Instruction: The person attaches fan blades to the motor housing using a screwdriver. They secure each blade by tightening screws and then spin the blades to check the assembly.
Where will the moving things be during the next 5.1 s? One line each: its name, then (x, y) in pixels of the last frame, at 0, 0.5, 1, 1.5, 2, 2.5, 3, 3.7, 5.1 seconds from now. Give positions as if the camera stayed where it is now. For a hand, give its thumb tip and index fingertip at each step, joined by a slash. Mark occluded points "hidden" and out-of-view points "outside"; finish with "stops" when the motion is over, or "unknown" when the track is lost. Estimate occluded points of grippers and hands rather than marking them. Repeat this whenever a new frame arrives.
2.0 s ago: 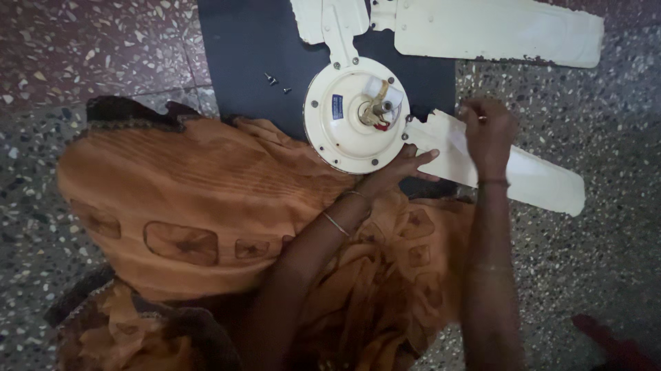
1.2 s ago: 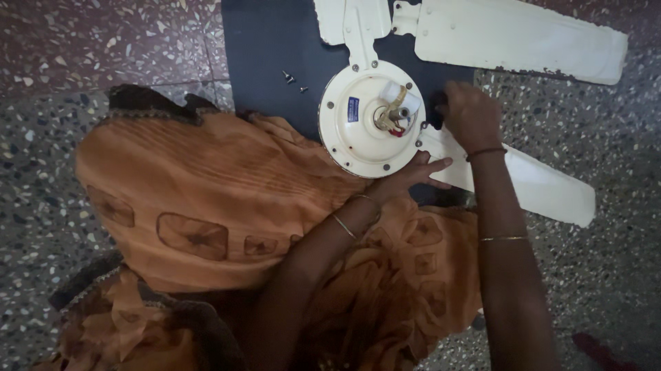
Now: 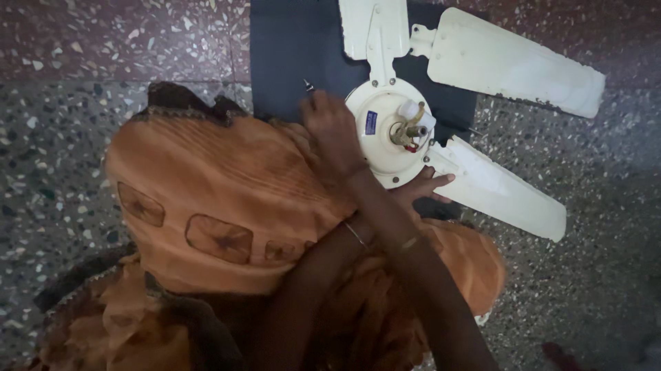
small metal screw: hidden hidden hidden hidden hidden hidden hidden (460, 169) (439, 155)
white fan blade: (498, 190) (510, 196) (514, 198) (516, 201) (516, 202) (516, 201) (516, 200) (506, 199) (508, 201)
left hand: (437, 212)/(448, 173) (451, 204)/(456, 172) (449, 181)/(445, 179) (448, 182)/(440, 183) (450, 182)/(441, 186) (451, 182)/(444, 186) (450, 183)/(443, 186) (439, 185)/(440, 178) (436, 191)/(442, 182)
right hand: (295, 134)/(307, 112) (431, 231)/(432, 222) (453, 224)/(458, 214) (444, 217)/(443, 212) (448, 215)/(450, 208) (448, 213)/(450, 207) (448, 214)/(450, 207) (466, 173)/(471, 166) (443, 157)/(445, 151)

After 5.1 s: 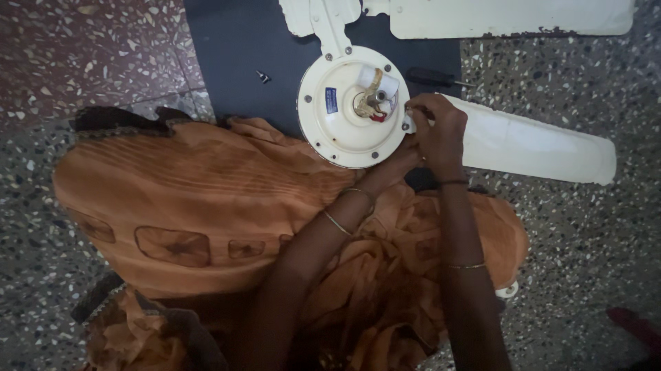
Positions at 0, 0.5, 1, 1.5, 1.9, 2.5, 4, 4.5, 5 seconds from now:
left hand: (432, 147)/(440, 136) (434, 144)/(441, 140) (436, 146)/(441, 141) (436, 148)/(440, 125) (432, 145)/(438, 135) (437, 148)/(444, 137) (441, 140)/(445, 122) (441, 146)/(446, 137) (439, 140)/(440, 134)

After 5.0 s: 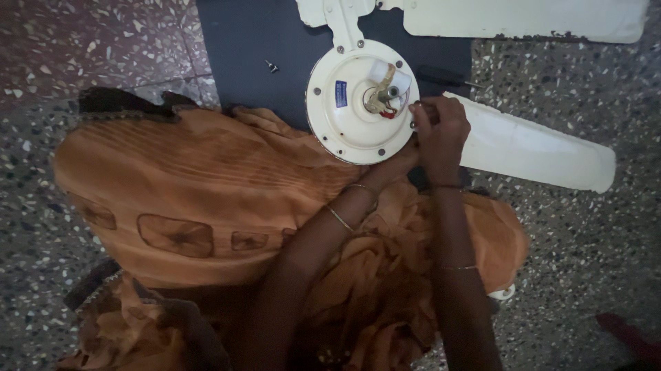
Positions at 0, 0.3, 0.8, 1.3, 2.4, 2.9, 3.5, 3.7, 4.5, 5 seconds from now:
white fan blade: (522, 144) (522, 143) (523, 145) (520, 145) (501, 155) (518, 148) (515, 144) (519, 145) (526, 148) (532, 146)
left hand: (440, 145)/(441, 139) (441, 142)/(437, 142) (444, 138)/(436, 144) (445, 139)/(439, 138) (409, 159)/(413, 158) (478, 126)/(481, 114) (423, 71)/(405, 63) (424, 65)/(408, 56) (421, 81)/(418, 64) (421, 83)/(425, 65)
right hand: (413, 107)/(424, 103) (427, 110)/(425, 100) (437, 94)/(437, 85) (424, 77)/(426, 68) (444, 155)/(436, 164) (465, 149)/(457, 159) (460, 146)/(454, 156) (464, 148)/(458, 157) (477, 153)/(471, 161) (472, 156)/(464, 164)

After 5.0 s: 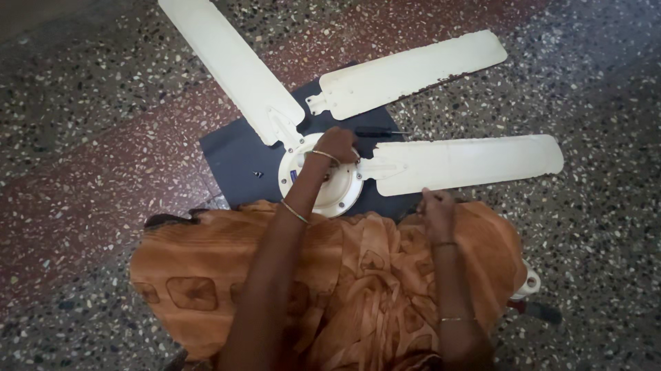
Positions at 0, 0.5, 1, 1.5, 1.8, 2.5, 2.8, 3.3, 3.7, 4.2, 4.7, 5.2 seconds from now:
left hand: (352, 158)/(352, 148) (356, 156)/(352, 145) (357, 156)/(352, 144) (364, 154)/(355, 140) (365, 155)/(355, 140) (366, 152)/(356, 138) stops
right hand: (423, 189)/(424, 199) (410, 205)/(407, 199) (372, 166)/(371, 159) (359, 157)/(359, 148) (358, 157)/(357, 149) (359, 155)/(358, 148) (359, 156)/(358, 149) stops

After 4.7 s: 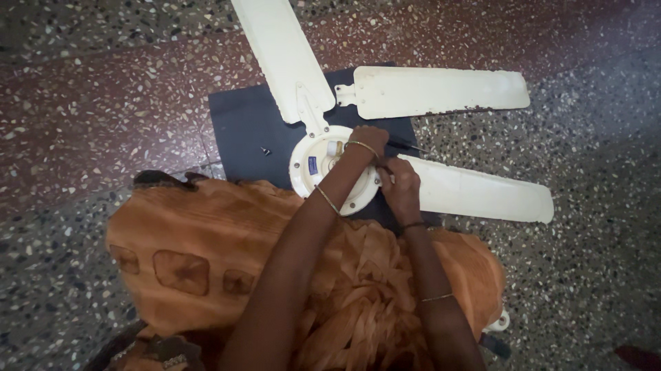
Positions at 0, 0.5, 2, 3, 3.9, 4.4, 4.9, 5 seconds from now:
white fan blade: (471, 192) (471, 192) (471, 192) (472, 200) (467, 210) (466, 208) (460, 206) (460, 206)
left hand: (384, 164)/(380, 144) (380, 161)/(380, 142) (377, 161)/(378, 143) (367, 159)/(376, 159) (384, 156)/(383, 153) (381, 197)/(381, 193) (369, 216)/(367, 211) (357, 218)/(355, 211)
right hand: (382, 169)/(382, 160) (383, 168)/(384, 162) (414, 186)/(422, 177) (440, 202)/(450, 197) (432, 212)/(435, 211) (418, 220)/(420, 220) (380, 239)/(376, 235) (372, 240)/(367, 227)

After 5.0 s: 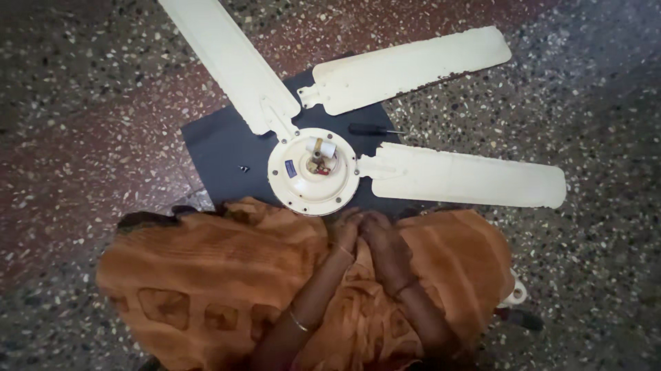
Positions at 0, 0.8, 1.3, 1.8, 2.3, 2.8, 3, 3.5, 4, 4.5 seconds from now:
white fan blade: (465, 177) (465, 177) (465, 177) (469, 194) (462, 188) (465, 188) (466, 184) (465, 185) (467, 184) (469, 182)
left hand: (361, 215)/(359, 209) (350, 223)/(352, 217) (352, 212)/(354, 209) (345, 205)/(344, 198) (341, 205)/(331, 195) (336, 208)/(330, 198) (334, 206)/(331, 202) (381, 189)/(386, 191) (381, 180)/(388, 180) (381, 180)/(389, 181)
right hand: (366, 237)/(360, 225) (360, 229)/(357, 217) (401, 210)/(397, 212) (417, 205)/(414, 212) (412, 206)/(408, 210) (415, 208)/(414, 212) (416, 205)/(414, 210) (415, 206)/(413, 210) (417, 206)/(414, 211) (400, 224)/(400, 223)

